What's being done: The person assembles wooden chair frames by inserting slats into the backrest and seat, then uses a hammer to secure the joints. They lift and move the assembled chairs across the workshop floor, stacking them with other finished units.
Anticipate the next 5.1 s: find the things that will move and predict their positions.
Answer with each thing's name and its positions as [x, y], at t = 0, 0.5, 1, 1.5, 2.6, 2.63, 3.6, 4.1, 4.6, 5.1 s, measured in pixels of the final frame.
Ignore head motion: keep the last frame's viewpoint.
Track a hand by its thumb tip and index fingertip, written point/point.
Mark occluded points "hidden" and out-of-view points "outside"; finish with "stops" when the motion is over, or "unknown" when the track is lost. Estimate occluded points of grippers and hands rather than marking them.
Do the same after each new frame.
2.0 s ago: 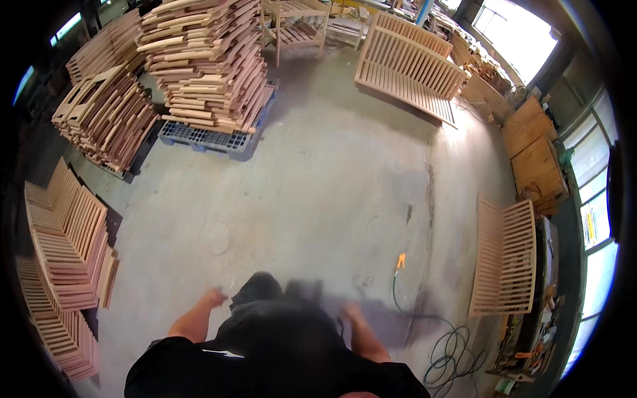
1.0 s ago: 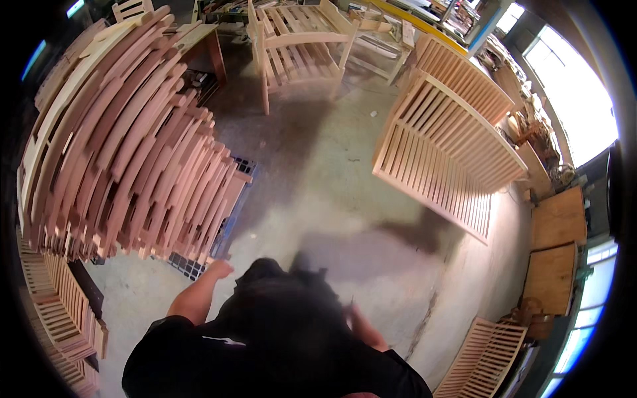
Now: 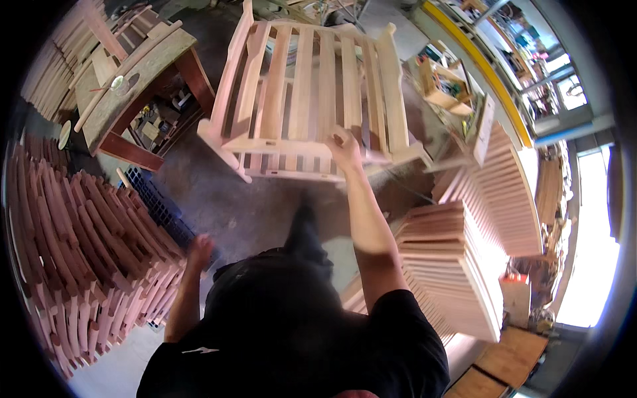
slatted wooden chair seat frame: [311, 90] [311, 83] [299, 82] [319, 143] [291, 308] [292, 311] [257, 318] [274, 324] [288, 343] [307, 344]
slatted wooden chair seat frame: [299, 144] [299, 144] [299, 144] [299, 144] [307, 125] [308, 124] [296, 132] [323, 94] [368, 115] [396, 159]
left hand: [212, 240]/[206, 235] [196, 148]/[189, 148] [213, 118]/[215, 106] [221, 118]/[234, 121] [269, 155]/[275, 149] [271, 153]/[278, 148] [311, 137]/[312, 138] [330, 95]/[341, 96] [372, 111]/[388, 103] [408, 172]/[419, 162]
right hand: [327, 138]/[334, 130] [316, 92]/[329, 92] [319, 113]/[327, 113] [329, 198]/[341, 206] [284, 325]/[282, 326] [282, 326]/[282, 326] [244, 331]/[245, 333] [260, 339]/[258, 337] [271, 352]/[265, 351] [288, 350]/[282, 348]

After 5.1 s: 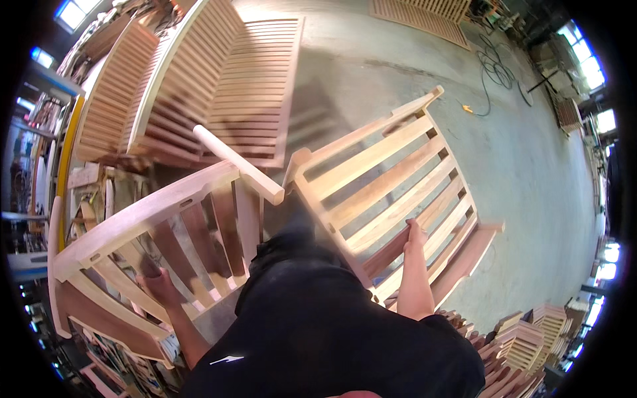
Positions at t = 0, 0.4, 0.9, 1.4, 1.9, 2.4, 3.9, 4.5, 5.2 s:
slatted wooden chair seat frame: [390, 204] [395, 176] [406, 157] [438, 152] [461, 146] [502, 114] [555, 116] [563, 113] [565, 115]
slatted wooden chair seat frame: [164, 259] [145, 188] [184, 66] outside outside outside [534, 37] [546, 47] [561, 64]
left hand: [159, 271]/[144, 269] [137, 187]/[123, 185] [166, 49]/[155, 38] outside outside outside [542, 37]/[541, 31] [553, 48]/[552, 41] [566, 63]/[565, 57]
right hand: [408, 220]/[410, 224] [404, 196]/[408, 205] [411, 172]/[411, 179] [439, 166]/[439, 169] [452, 154]/[451, 155] [495, 111]/[494, 112] [557, 117]/[554, 118] [565, 116]/[563, 115] [567, 118]/[566, 117]

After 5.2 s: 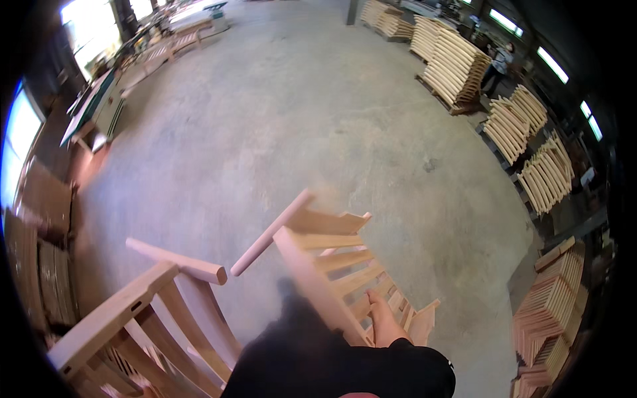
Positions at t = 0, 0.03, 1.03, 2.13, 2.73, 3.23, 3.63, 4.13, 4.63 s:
slatted wooden chair seat frame: [353, 284] [346, 277] [273, 109] [248, 47] [244, 33] [240, 26] [235, 21] [227, 20] [226, 25]
slatted wooden chair seat frame: [149, 343] [141, 326] [134, 95] [166, 35] [175, 29] [185, 21] [184, 23] [190, 18] [193, 6]
left hand: [140, 371]/[112, 379] [132, 355]/[104, 362] [125, 95]/[114, 92] [166, 34]/[160, 33] [173, 27]/[168, 27] [185, 19]/[180, 18] [185, 21]/[180, 21] [192, 14]/[189, 13] [199, 2]/outside
right hand: [369, 286]/[366, 288] [366, 279]/[363, 281] [283, 114]/[286, 121] [252, 49]/[252, 54] [250, 33]/[248, 36] [246, 25]/[247, 27] [240, 19]/[241, 20] [231, 19]/[233, 20] [229, 25]/[233, 25]

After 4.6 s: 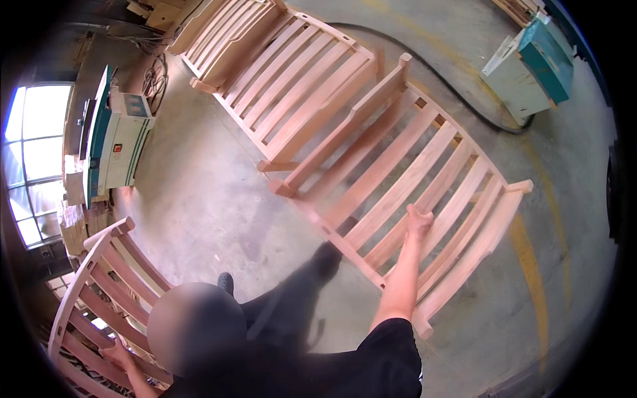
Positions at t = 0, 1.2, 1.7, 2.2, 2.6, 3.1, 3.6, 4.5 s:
slatted wooden chair seat frame: [406, 189] [397, 171] [402, 216] stops
slatted wooden chair seat frame: [110, 318] [134, 357] [143, 352] [112, 316] outside outside outside outside
left hand: [116, 341]/[103, 348] [144, 370]/[131, 375] [147, 354]/[139, 355] [113, 339]/[103, 331] [131, 369]/[117, 357] outside [353, 392]/[361, 384] outside
right hand: [410, 206]/[424, 212] [391, 202]/[415, 203] [216, 316]/[228, 296] [183, 311]/[182, 307] outside outside outside outside

